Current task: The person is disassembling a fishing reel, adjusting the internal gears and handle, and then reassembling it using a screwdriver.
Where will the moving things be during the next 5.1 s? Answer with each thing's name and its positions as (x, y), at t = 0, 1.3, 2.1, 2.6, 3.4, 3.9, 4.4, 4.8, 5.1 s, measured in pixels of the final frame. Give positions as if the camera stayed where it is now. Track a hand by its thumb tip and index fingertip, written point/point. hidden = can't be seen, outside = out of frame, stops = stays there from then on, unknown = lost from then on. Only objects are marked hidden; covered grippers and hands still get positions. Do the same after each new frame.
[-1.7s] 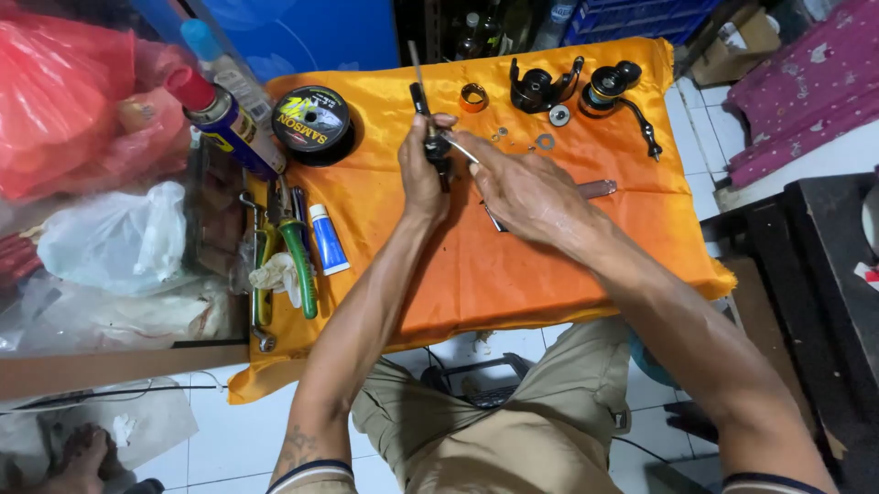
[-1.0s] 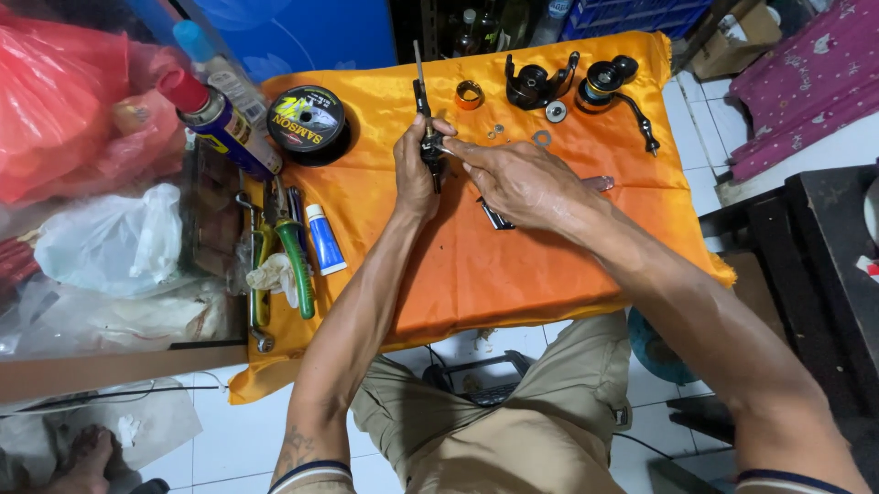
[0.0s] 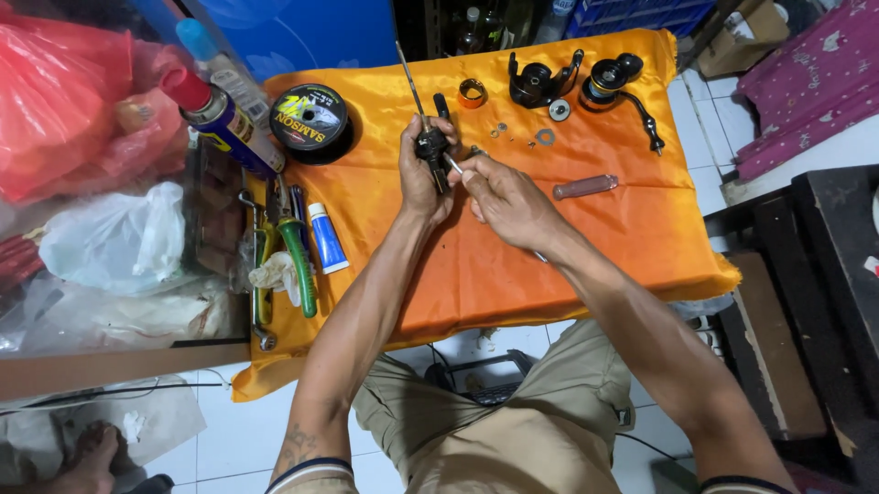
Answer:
red and silver screwdriver: (494, 209) (496, 195) (498, 196) (503, 174) (495, 178) (596, 168) (585, 160) stops
left hand: (413, 114)/(449, 124) (414, 116)/(449, 127) (422, 118)/(458, 126) (417, 112)/(462, 122) (422, 114)/(459, 118) (412, 115)/(455, 102) (421, 122)/(463, 101) (423, 127)/(459, 87) (416, 130)/(461, 89)
right hand: (471, 176)/(452, 179) (458, 153)/(453, 183) (460, 163)/(457, 185) (472, 150)/(459, 171) (476, 162)/(475, 182) (569, 153)/(570, 148) (572, 162)/(577, 144) (464, 175)/(458, 128) (452, 175)/(453, 146)

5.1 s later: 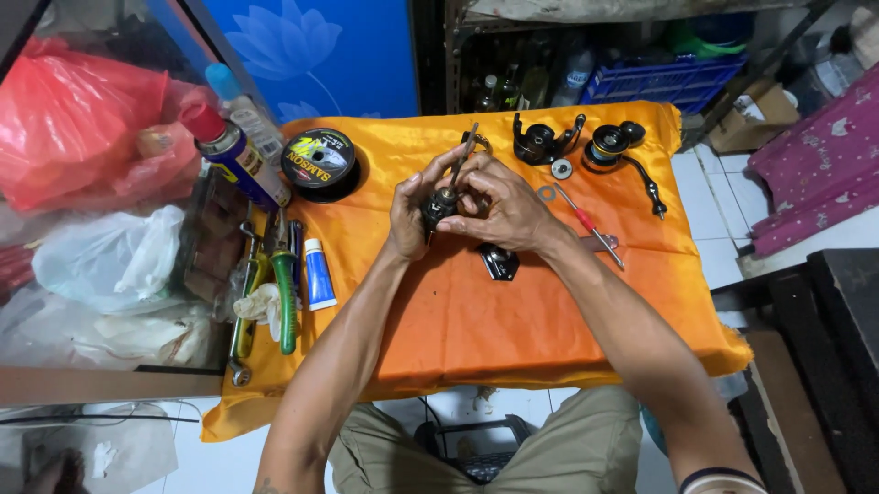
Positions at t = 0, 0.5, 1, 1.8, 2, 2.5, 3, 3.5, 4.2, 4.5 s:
black fishing reel body with metal shaft: (438, 207) (443, 216) (443, 220) (443, 222) (445, 223) (422, 211) (377, 188) (395, 196) (436, 206) (458, 186)
small dark ring bearing: hidden hidden (452, 203) (463, 173) (478, 146) (520, 123) (439, 218) (425, 252) (427, 249) hidden
left hand: (415, 177)/(463, 143) (430, 191)/(479, 154) (432, 197)/(477, 151) (435, 207)/(473, 152) (439, 208)/(475, 155) (406, 193)/(448, 138) (352, 165)/(381, 110) (376, 173)/(417, 119) (422, 195)/(446, 125) (445, 188)/(456, 128)
right hand: (445, 222)/(448, 195) (453, 217)/(453, 192) (454, 211)/(455, 198) (470, 178)/(465, 165) (485, 153)/(476, 136) (538, 123)/(504, 123) (442, 225)/(440, 215) (429, 258)/(427, 233) (435, 221)/(442, 183) (455, 199)/(454, 175)

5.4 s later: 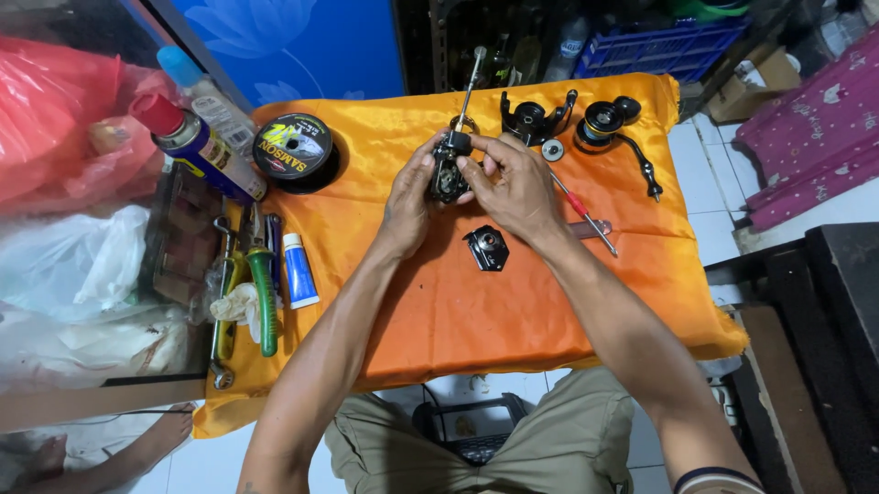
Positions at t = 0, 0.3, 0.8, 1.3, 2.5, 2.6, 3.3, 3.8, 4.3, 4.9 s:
black fishing reel body with metal shaft: (448, 173) (447, 174) (447, 179) (443, 173) (455, 183) (455, 184) (451, 181) (455, 179) (455, 191) (451, 199)
left hand: (429, 154)/(448, 128) (425, 160)/(448, 140) (433, 160)/(451, 140) (435, 186)/(440, 146) (450, 199)/(456, 156) (448, 198)/(455, 156) (443, 194)/(453, 151) (445, 191)/(456, 149) (449, 177)/(467, 148) (446, 178)/(461, 165)
right hand: (459, 163)/(462, 140) (463, 160)/(468, 146) (460, 167)/(465, 155) (462, 176)/(460, 161) (479, 173)/(475, 165) (479, 174)/(473, 164) (476, 168)/(467, 160) (477, 163)/(472, 149) (473, 154)/(472, 142) (479, 148)/(474, 150)

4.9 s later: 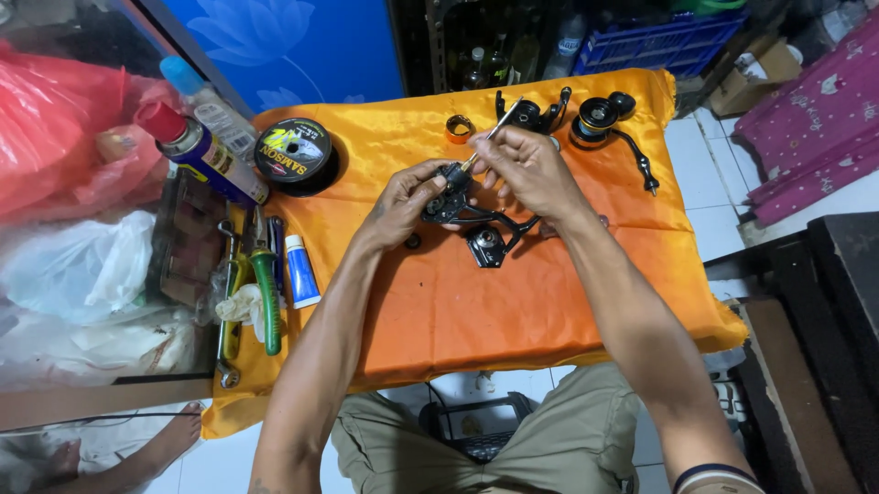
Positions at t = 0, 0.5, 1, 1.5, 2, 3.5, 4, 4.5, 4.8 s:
left hand: (444, 175)/(459, 163) (447, 179)/(463, 159) (450, 181)/(468, 162) (445, 181)/(467, 161) (451, 190)/(469, 158) (441, 195)/(469, 165) stops
right hand: (474, 144)/(471, 147) (495, 133)/(490, 123) (494, 135)/(487, 129) (495, 133)/(487, 127) (497, 133)/(490, 123) (489, 139)/(492, 136) stops

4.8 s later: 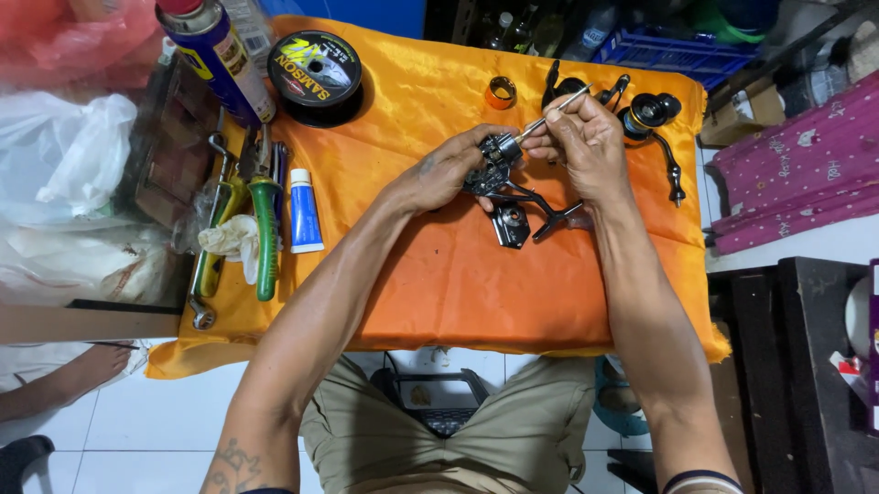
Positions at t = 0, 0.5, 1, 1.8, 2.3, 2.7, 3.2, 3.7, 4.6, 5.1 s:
left hand: (481, 155)/(516, 133) (483, 151)/(517, 130) (505, 160)/(523, 126) (511, 168)/(515, 128) (517, 171)/(528, 142) (518, 174)/(526, 145) (514, 172)/(517, 144) (513, 166)/(524, 134) stops
right hand: (545, 112)/(547, 115) (543, 112)/(547, 116) (548, 112)/(542, 105) (560, 115)/(553, 101) (557, 119)/(552, 111) (557, 118)/(546, 113) (557, 117)/(554, 88) (567, 102)/(562, 87) (546, 118)/(537, 107) (539, 119)/(535, 117)

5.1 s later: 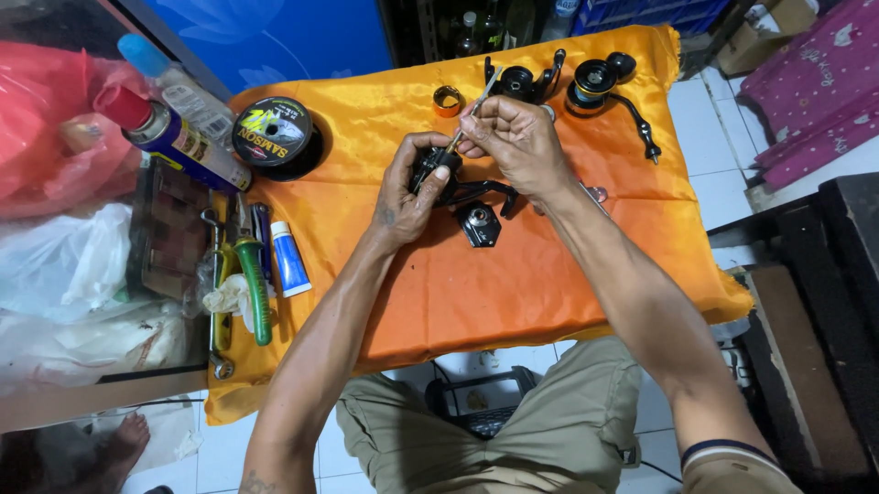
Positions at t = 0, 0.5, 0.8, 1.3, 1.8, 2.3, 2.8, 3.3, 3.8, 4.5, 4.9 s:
black fishing reel body with metal shaft: (434, 172) (436, 172) (433, 173) (433, 173) (433, 172) (444, 160) (449, 141) (448, 160) (438, 166) (422, 146) (425, 149)
left hand: (444, 165)/(449, 135) (432, 162)/(440, 138) (409, 146)/(444, 137) (410, 145)/(444, 136) (411, 143)/(437, 132) (422, 161)/(434, 120) (445, 159)/(432, 122) (416, 140)/(459, 132) (416, 136)/(456, 127) (393, 126)/(427, 104) (399, 126)/(433, 107)
right hand: (461, 119)/(461, 117) (455, 128)/(456, 126) (456, 121)/(457, 121) (455, 125)/(458, 104) (455, 126)/(457, 111) (468, 111)/(475, 100) (486, 95)/(495, 76) (468, 113)/(485, 67) (448, 122)/(455, 83) (428, 163)/(433, 152) (431, 161)/(440, 154)

